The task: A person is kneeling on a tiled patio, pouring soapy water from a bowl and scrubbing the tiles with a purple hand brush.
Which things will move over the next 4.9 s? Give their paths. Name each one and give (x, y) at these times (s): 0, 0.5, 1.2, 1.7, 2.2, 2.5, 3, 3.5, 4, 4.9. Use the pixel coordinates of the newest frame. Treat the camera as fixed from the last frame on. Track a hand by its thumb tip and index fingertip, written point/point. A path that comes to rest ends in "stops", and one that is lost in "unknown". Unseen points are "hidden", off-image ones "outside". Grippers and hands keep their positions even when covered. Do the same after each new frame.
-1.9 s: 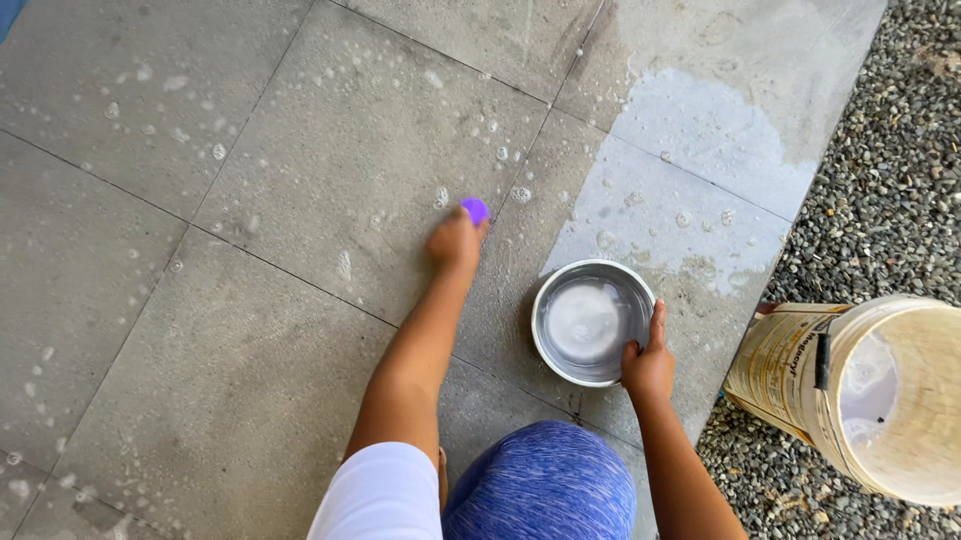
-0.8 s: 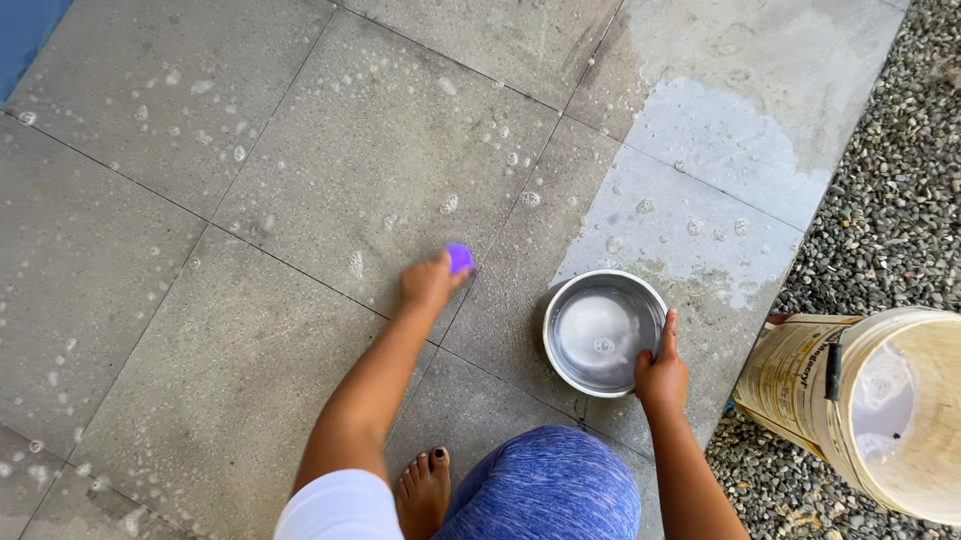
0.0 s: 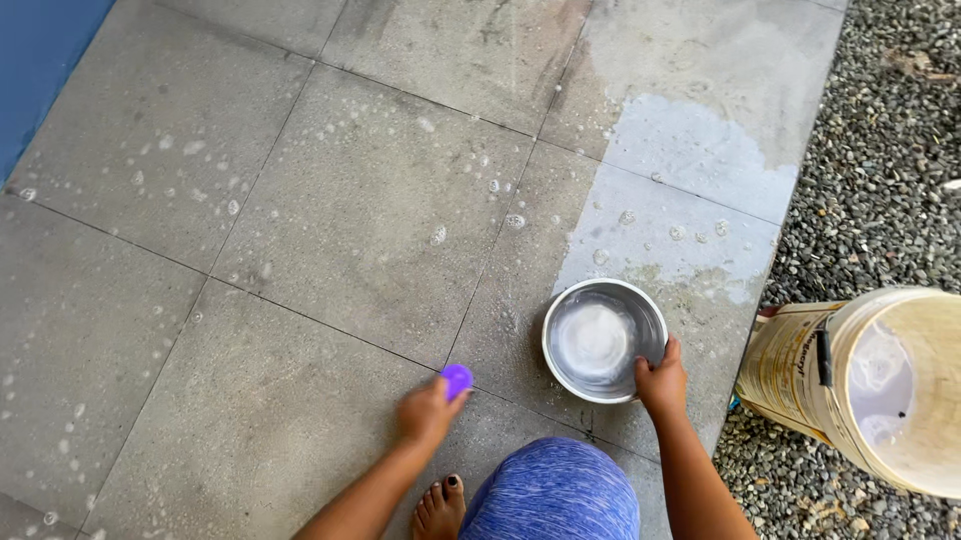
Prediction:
purple hand brush: (455, 381) (400, 344) (514, 283) (536, 284) (540, 380) (677, 476) (548, 297) (705, 337) (682, 392) (708, 280)
stainless steel bowl: (605, 341) (630, 335) (845, 297) (800, 330) (785, 301) (803, 292) (837, 237) (844, 241) (832, 241) (826, 249)
left hand: (464, 394)/(440, 398) (423, 355)/(396, 361) (535, 302)/(506, 289) (543, 314)/(521, 294) (543, 399)/(535, 379) (686, 496)/(674, 480) (551, 311)/(544, 305) (684, 335)/(676, 345) (676, 398)/(667, 402) (687, 290)/(681, 290)
right hand: (640, 362)/(664, 339) (656, 365)/(664, 364) (860, 362)/(869, 356) (823, 385)/(837, 383) (824, 346)/(826, 347) (841, 345)/(841, 346) (860, 294)/(862, 290) (854, 296)/(859, 295) (849, 297)/(853, 295) (843, 302)/(846, 307)

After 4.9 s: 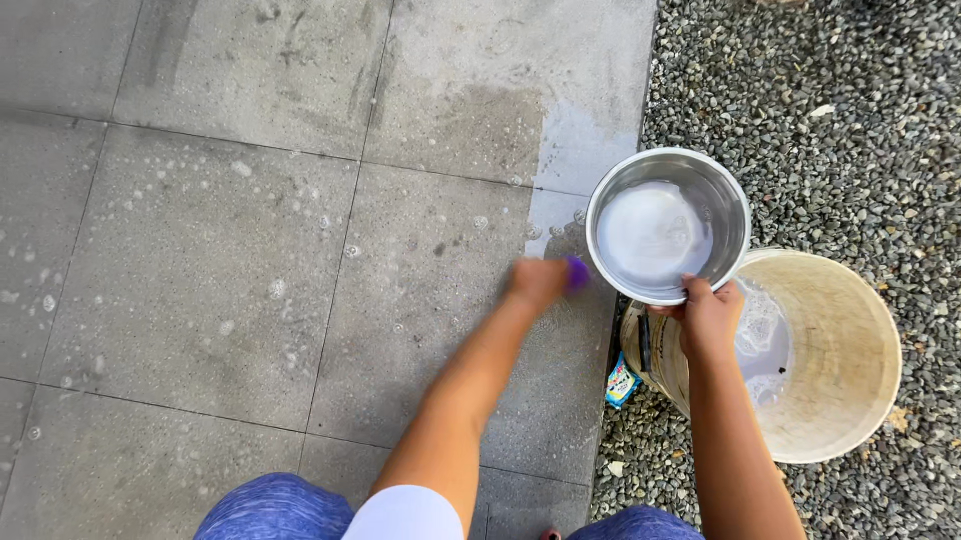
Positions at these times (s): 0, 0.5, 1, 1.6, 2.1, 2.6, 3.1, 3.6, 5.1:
purple hand brush: (574, 273) (554, 404) (408, 247) (574, 309) (347, 291) (520, 420) (417, 427) (171, 503) outside
stainless steel bowl: (667, 225) (664, 229) (668, 226) (660, 236) (650, 240) (642, 246) (666, 256) (571, 347) (336, 427)
left hand: (554, 289)/(552, 288) (545, 401)/(543, 404) (416, 264)/(403, 273) (561, 321)/(557, 317) (355, 287)/(342, 305) (536, 428)/(516, 430) (431, 434)/(413, 437) (177, 519)/(170, 516) outside
right hand: (690, 280)/(697, 282) (690, 278)/(694, 277) (692, 276)/(697, 275) (688, 284)/(691, 281) (682, 283)/(684, 286) (683, 291)/(683, 281) (698, 315)/(695, 301) (594, 416)/(617, 405) (399, 478)/(408, 462)

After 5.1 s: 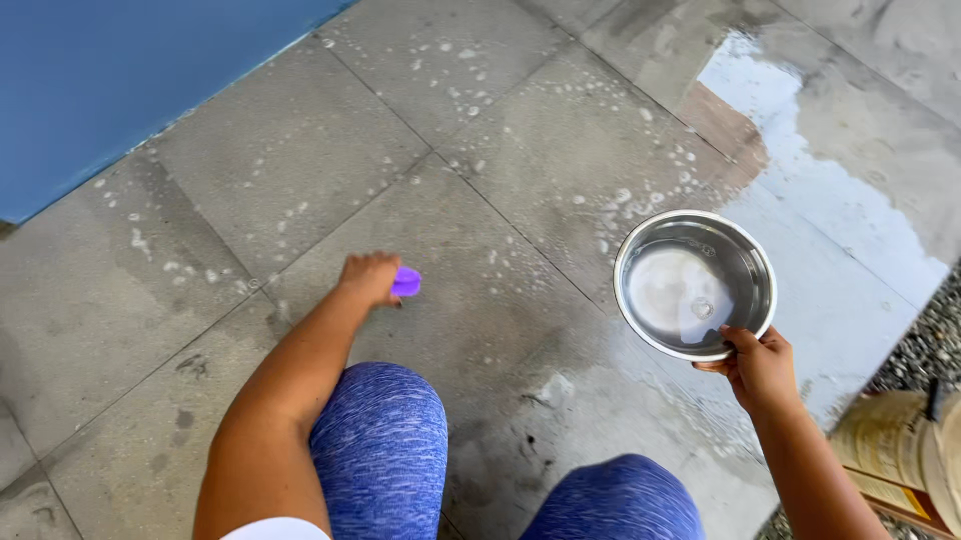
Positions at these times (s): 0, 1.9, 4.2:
purple hand brush: (404, 282) (357, 215) (163, 347)
stainless steel bowl: (695, 285) (449, 216) hidden
left hand: (406, 317)/(402, 277) (368, 227)/(359, 206) (184, 355)/(150, 336)
right hand: (731, 342)/(734, 339) (464, 248)/(472, 246) (479, 250)/(497, 239)

